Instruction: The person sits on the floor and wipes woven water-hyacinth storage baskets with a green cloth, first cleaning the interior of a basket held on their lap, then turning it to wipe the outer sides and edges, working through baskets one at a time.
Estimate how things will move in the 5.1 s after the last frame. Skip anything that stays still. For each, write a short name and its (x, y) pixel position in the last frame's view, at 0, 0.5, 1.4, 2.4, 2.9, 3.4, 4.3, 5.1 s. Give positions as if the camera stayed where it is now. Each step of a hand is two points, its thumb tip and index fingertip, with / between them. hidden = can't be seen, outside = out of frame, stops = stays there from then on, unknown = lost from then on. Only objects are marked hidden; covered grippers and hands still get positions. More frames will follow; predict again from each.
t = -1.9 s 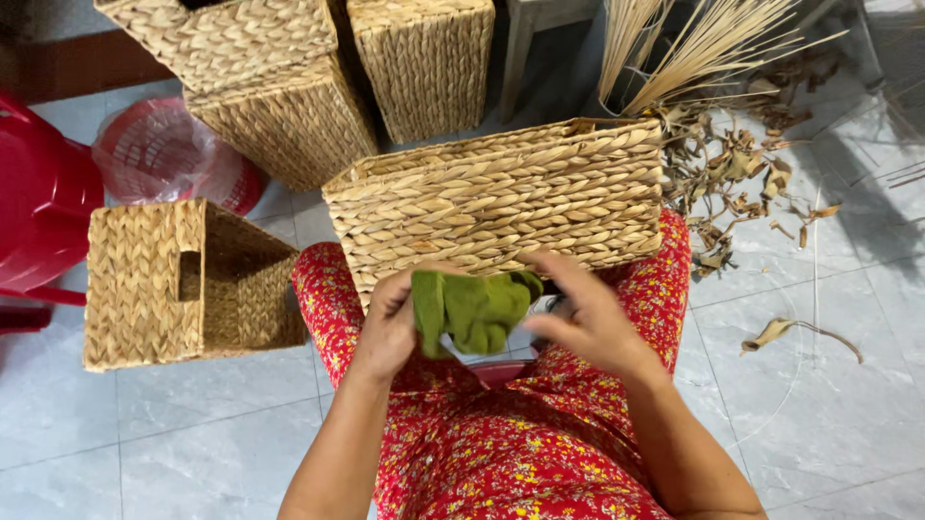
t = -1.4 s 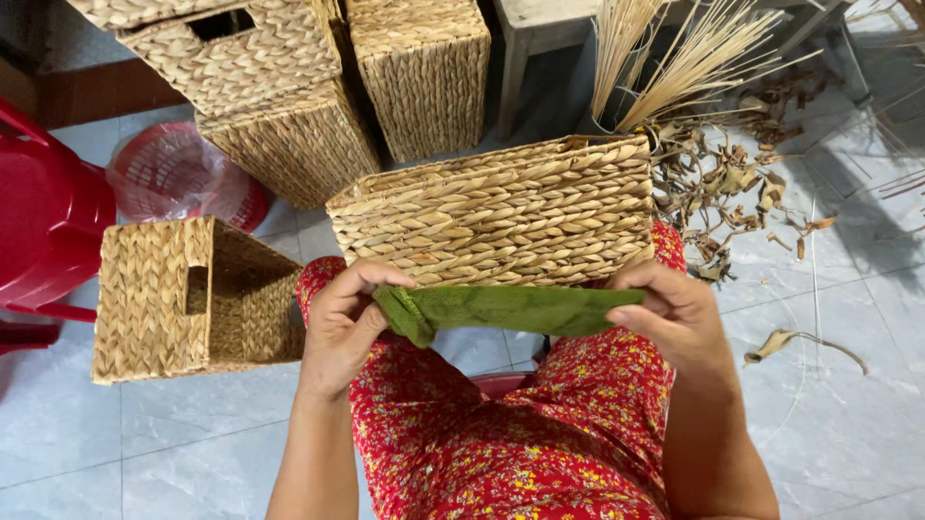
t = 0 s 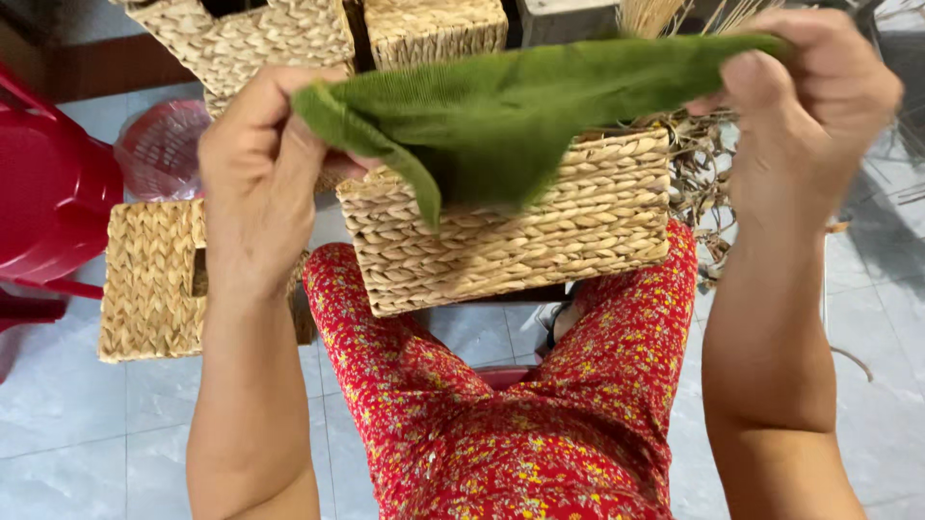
green cloth: (506, 116) (494, 225) (497, 212) (482, 285) (615, 242) (520, 245) (604, 236) (439, 250)
left hand: (314, 103)/(343, 105) (402, 271)/(420, 271) (468, 256)/(448, 223) (479, 290)/(481, 282) (393, 272)/(394, 253) (369, 270)/(357, 238) (371, 265)/(353, 233) (363, 266)/(342, 234)
right hand: (741, 66)/(739, 52) (613, 265)/(604, 255) (518, 277)/(551, 214) (516, 340)/(527, 256) (602, 263)/(634, 219) (520, 275)/(523, 236) (611, 259)/(616, 226) (460, 259)/(444, 252)

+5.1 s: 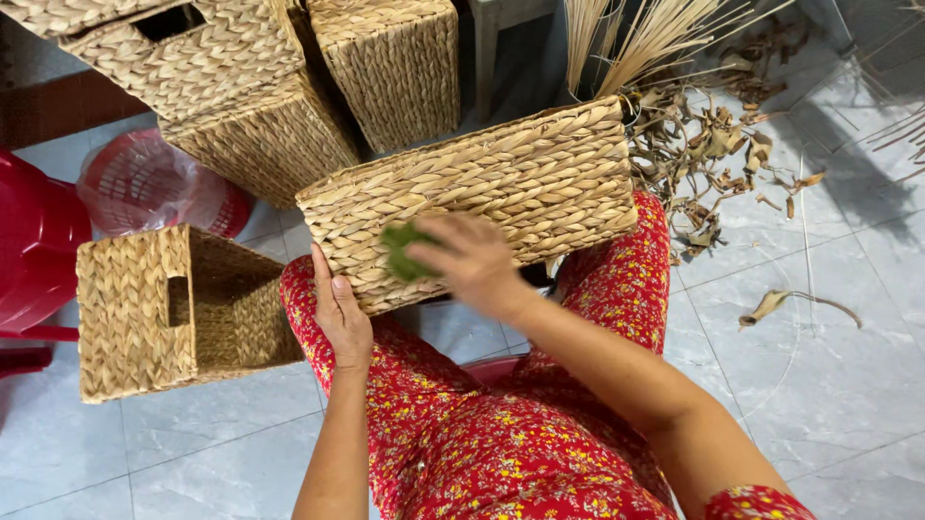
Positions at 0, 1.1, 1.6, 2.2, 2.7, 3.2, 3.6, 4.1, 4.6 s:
green cloth: (410, 250) (376, 202) (577, 145) (397, 286) (589, 213) (422, 298) (600, 211) (599, 228) (657, 248)
rectangular woven water-hyacinth basket: (471, 202) (476, 198) (473, 202) (480, 199) (489, 200) (480, 201) (457, 200) (438, 213) (465, 223)
left hand: (337, 275)/(313, 245) (343, 272)/(322, 242) (346, 271)/(325, 243) (346, 276)/(325, 245) (352, 271)/(330, 242) (346, 273)/(324, 244) (335, 272)/(310, 244) (520, 134)/(514, 98) (566, 133)/(549, 141)
right hand: (433, 257)/(415, 252) (413, 216)/(381, 200) (592, 171)/(582, 135) (428, 294)/(391, 290) (600, 233)/(593, 202) (443, 313)/(412, 305) (616, 231)/(618, 191) (611, 245)/(620, 209) (665, 251)/(678, 222)

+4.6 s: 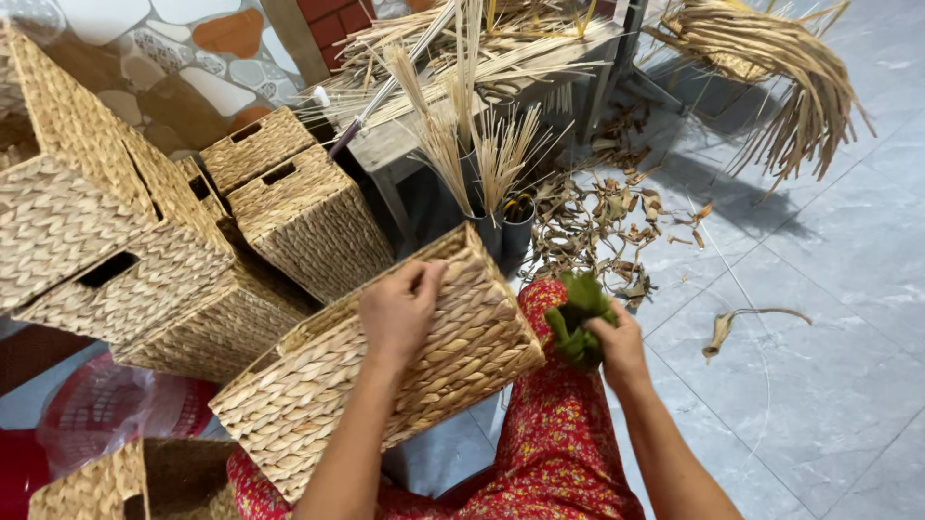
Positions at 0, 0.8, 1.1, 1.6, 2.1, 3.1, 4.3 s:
green cloth: (580, 319) (571, 333) (400, 405) (498, 299) (406, 418) (347, 494) (336, 515)
rectangular woven water-hyacinth basket: (383, 361) (424, 375) (428, 374) (422, 376) (424, 364) (418, 366) (411, 365)
left hand: (440, 263)/(434, 271) (302, 363)/(308, 390) (299, 363)/(303, 390) (305, 364)/(308, 390) (293, 364)/(304, 386) (288, 369)/(298, 391) (273, 375)/(300, 383)
right hand: (585, 320)/(588, 291) (566, 331)/(567, 300) (407, 439)/(391, 395) (509, 308)/(498, 283) (374, 488)/(355, 455) (356, 518)/outside outside

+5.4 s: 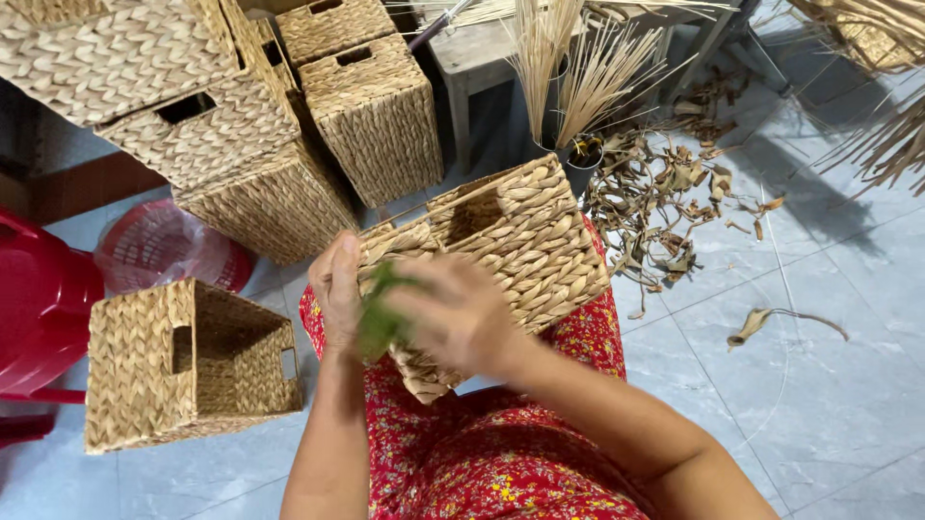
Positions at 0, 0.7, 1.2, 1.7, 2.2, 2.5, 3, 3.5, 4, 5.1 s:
green cloth: (380, 309) (391, 349) (546, 257) (520, 285) (441, 355) (570, 254) (418, 363) (566, 249) (431, 361) (442, 355)
right hand: (402, 312)/(392, 295) (406, 363)/(399, 341) (556, 256)/(554, 235) (524, 300)/(533, 272) (449, 356)/(445, 343) (576, 261)/(587, 239) (417, 381)/(430, 357) (568, 255)/(578, 238) (435, 390)/(432, 378) (451, 367)/(446, 355)

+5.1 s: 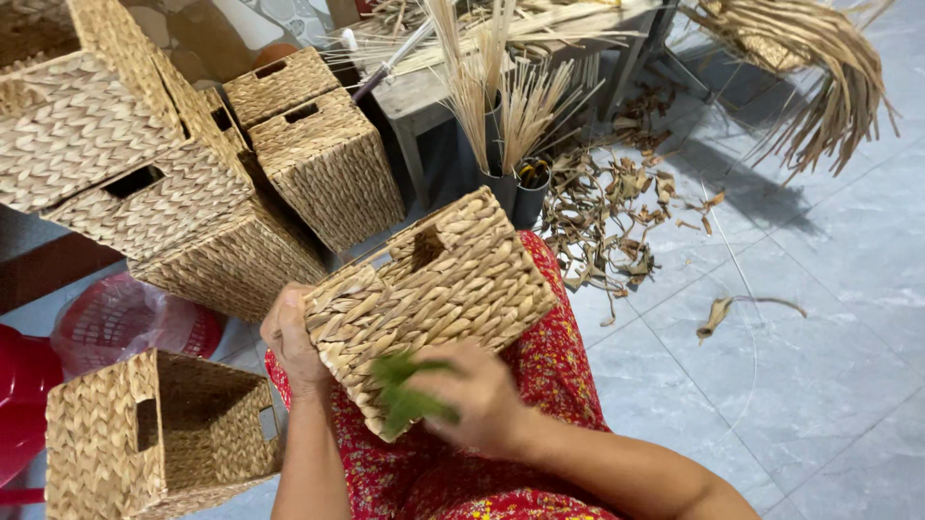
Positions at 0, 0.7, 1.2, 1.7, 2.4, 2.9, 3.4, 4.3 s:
green cloth: (408, 389) (523, 266) (377, 410) (529, 271) (556, 288) (569, 275) (608, 268) (324, 269)
rectangular woven water-hyacinth basket: (426, 308) (419, 308) (426, 302) (420, 304) (413, 325) (374, 319) (420, 308) (426, 307)
left hand: (289, 298)/(319, 305) (294, 295)/(321, 303) (286, 299)/(316, 306) (304, 280)/(321, 279) (457, 214)/(446, 223) (240, 269)/(255, 290) (259, 250)/(281, 277) (293, 279)/(305, 290)
right hand: (419, 400)/(410, 388) (529, 277)/(534, 251) (381, 453)/(363, 437) (532, 287)/(530, 261) (559, 288)/(555, 267) (582, 263)/(578, 254) (610, 248)/(603, 242) (319, 338)/(311, 283)

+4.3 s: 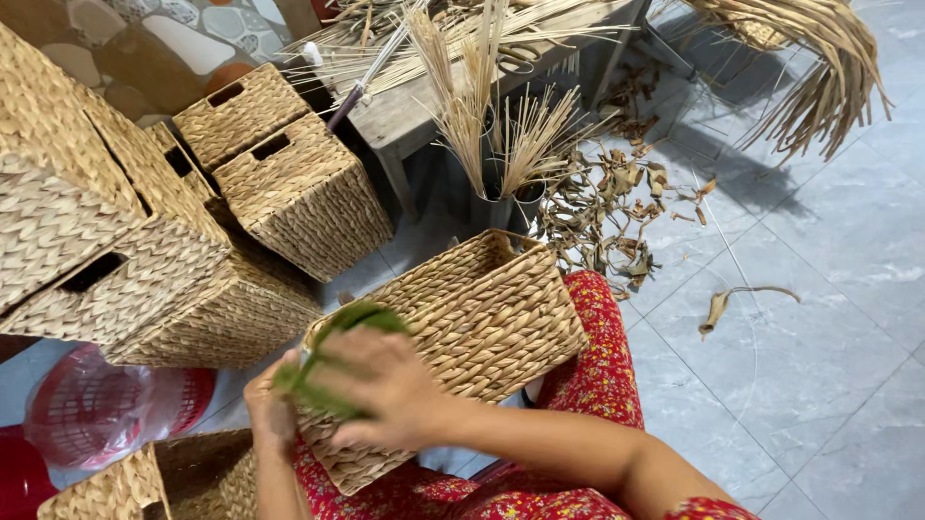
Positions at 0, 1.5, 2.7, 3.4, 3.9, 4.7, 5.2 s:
green cloth: (335, 358) (398, 374) (453, 366) (416, 388) (431, 363) (335, 459) (472, 346)
left hand: (293, 347)/(307, 354) (295, 348)/(308, 367) (301, 340)/(315, 363) (293, 340)/(310, 360) (294, 341)/(310, 361) (274, 349)/(292, 370) (282, 350)/(298, 370)
right hand: (341, 437)/(324, 379) (414, 419)/(388, 406) (456, 403)/(432, 405) (410, 430)/(396, 434) (444, 398)/(435, 396) (362, 506)/(345, 504) (475, 368)/(469, 370)

